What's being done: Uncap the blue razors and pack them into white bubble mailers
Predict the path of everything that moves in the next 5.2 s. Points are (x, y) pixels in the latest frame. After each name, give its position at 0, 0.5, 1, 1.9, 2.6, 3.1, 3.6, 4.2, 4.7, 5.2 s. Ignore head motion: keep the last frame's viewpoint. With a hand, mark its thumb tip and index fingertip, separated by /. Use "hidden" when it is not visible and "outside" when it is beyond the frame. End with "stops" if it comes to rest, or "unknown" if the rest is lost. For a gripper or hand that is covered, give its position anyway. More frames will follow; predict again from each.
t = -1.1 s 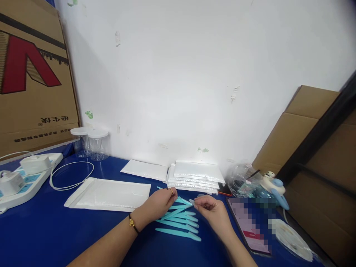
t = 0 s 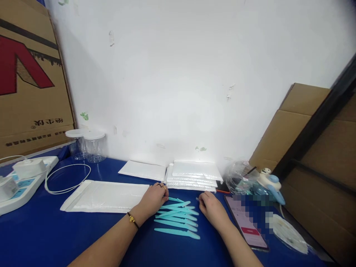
bunch of blue razors: (177, 220) (177, 220) (180, 218) (182, 224) outside hidden outside outside outside outside
white bubble mailer: (106, 197) (106, 197) (106, 197) (106, 197) (106, 197) (106, 197) (106, 197) (106, 197) (106, 197) (115, 199)
left hand: (167, 197)/(166, 198) (170, 194)/(170, 195) (179, 214)/(177, 197) (181, 227)/(181, 217) outside outside (174, 254)/(179, 225) (173, 249)/(179, 221) (167, 251)/(171, 215) (97, 200)/(85, 200)
right hand: (203, 200)/(199, 202) (195, 199)/(192, 201) (189, 214)/(186, 202) (192, 223)/(185, 214) outside/(204, 212) outside outside outside outside (214, 247)/(220, 256)

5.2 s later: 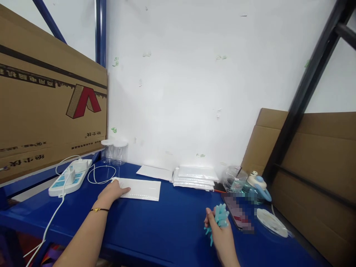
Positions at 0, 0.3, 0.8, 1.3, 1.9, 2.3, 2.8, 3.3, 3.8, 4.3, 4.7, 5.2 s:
bunch of blue razors: (219, 220) (216, 217) (207, 186) (210, 203) (263, 196) (218, 173) hidden hidden hidden hidden hidden hidden
white bubble mailer: (137, 189) (138, 189) (176, 190) (187, 194) (189, 193) (193, 193) (185, 191) (181, 194) (185, 203) (195, 160) (193, 168) (189, 166)
left hand: (128, 186)/(120, 186) (126, 190)/(120, 190) (163, 176)/(170, 173) (195, 214)/(174, 170) (185, 203)/(189, 185) (197, 205)/(193, 184) (197, 202)/(187, 182) (193, 209)/(186, 179) (194, 228)/(207, 218) (164, 173)/(163, 170) (149, 171)/(141, 166) (142, 170)/(140, 169)
right hand: (207, 209)/(212, 217) (205, 212)/(205, 218) (195, 192)/(197, 188) (193, 203)/(200, 214) (237, 184)/(228, 194) (205, 166)/(199, 169) (189, 176)/(191, 164) (191, 203)/(186, 177) (201, 196)/(203, 196) (214, 157)/(212, 161) (214, 170)/(221, 170) (208, 188)/(207, 187)

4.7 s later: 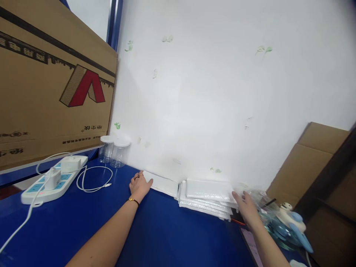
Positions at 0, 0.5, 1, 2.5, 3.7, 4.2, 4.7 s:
white bubble mailer: (160, 184) (159, 187) (149, 167) hidden hidden hidden hidden
white bubble mailer: hidden hidden hidden (183, 210) (179, 213) (177, 220) (182, 226)
left hand: (151, 181)/(142, 173) (143, 179)/(140, 176) (132, 171)/(130, 170) (168, 185)/(163, 186) (170, 181)/(164, 180) (159, 194)/(152, 194) (163, 198)/(154, 199)
right hand: (233, 194)/(240, 193) (225, 218)/(222, 214) (218, 214)/(215, 210) (205, 219)/(209, 218) (199, 246)/(194, 232) (207, 226)/(203, 221) (209, 233)/(205, 219)

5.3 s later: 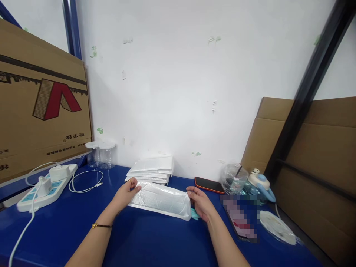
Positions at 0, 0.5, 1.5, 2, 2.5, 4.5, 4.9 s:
white bubble mailer: (160, 201) (159, 199) (155, 173) (157, 169) (130, 180) (113, 193) (113, 193)
bunch of blue razors: (194, 214) (194, 214) (175, 207) (182, 206) (170, 205) stops
left hand: (141, 186)/(134, 189) (140, 183)/(133, 186) (154, 144)/(148, 143) (156, 139)/(150, 138) (102, 166)/(97, 166) (166, 200)/(166, 200) (165, 196)/(165, 197)
right hand: (188, 193)/(187, 190) (192, 195)/(190, 190) (180, 205)/(180, 196) (161, 209)/(164, 193) (175, 198)/(173, 202) (179, 203)/(179, 199) (189, 194)/(191, 202)

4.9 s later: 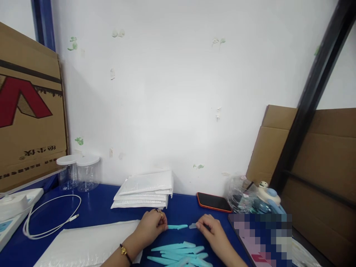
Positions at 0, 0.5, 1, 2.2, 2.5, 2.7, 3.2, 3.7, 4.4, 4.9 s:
blue razor: (174, 247) (179, 243) (172, 224) (181, 232) (181, 232) (181, 232) hidden hidden hidden hidden
blue razor: hidden hidden hidden (185, 259) (185, 259) (185, 259) (186, 256) (173, 226) hidden hidden
blue razor: hidden hidden hidden hidden hidden hidden hidden (186, 256) (186, 243) hidden
left hand: (165, 228)/(165, 229) (171, 249)/(170, 243) (164, 225)/(165, 222) (168, 234)/(169, 228) (172, 243)/(172, 244) (171, 234)/(169, 239) (173, 257)/(173, 247) (162, 229)/(162, 227) (175, 240)/(174, 244) (173, 265)/(173, 250)
right hand: (196, 223)/(200, 233) (193, 246)/(194, 240) (205, 230)/(205, 231) (205, 241)/(206, 241) (202, 249)/(200, 249) (202, 242)/(201, 245) (207, 265)/(205, 259) (211, 241)/(210, 240) (207, 252)/(203, 254) outside/(203, 265)

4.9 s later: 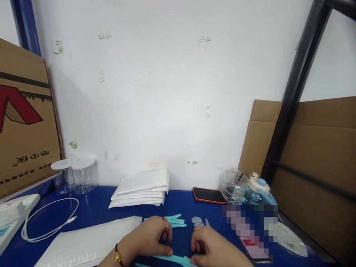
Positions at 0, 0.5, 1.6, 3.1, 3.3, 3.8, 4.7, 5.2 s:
blue razor: (175, 259) (173, 228) hidden hidden hidden hidden hidden hidden
blue razor: (147, 266) (147, 266) outside (182, 253) (176, 261) outside outside outside
clear razor cap: hidden hidden hidden (208, 223) (222, 239) outside outside outside
left hand: (168, 254)/(169, 241) (165, 235)/(163, 232) outside/(168, 265) (172, 249)/(175, 254) (163, 264)/(167, 265) outside (160, 257)/(163, 252) (162, 252)/(168, 247)
right hand: (197, 259)/(197, 252) (201, 239)/(203, 240) (199, 244)/(199, 246) (213, 226)/(214, 226) (226, 245)/(225, 246) outside (210, 247)/(207, 250) (201, 253)/(198, 255)

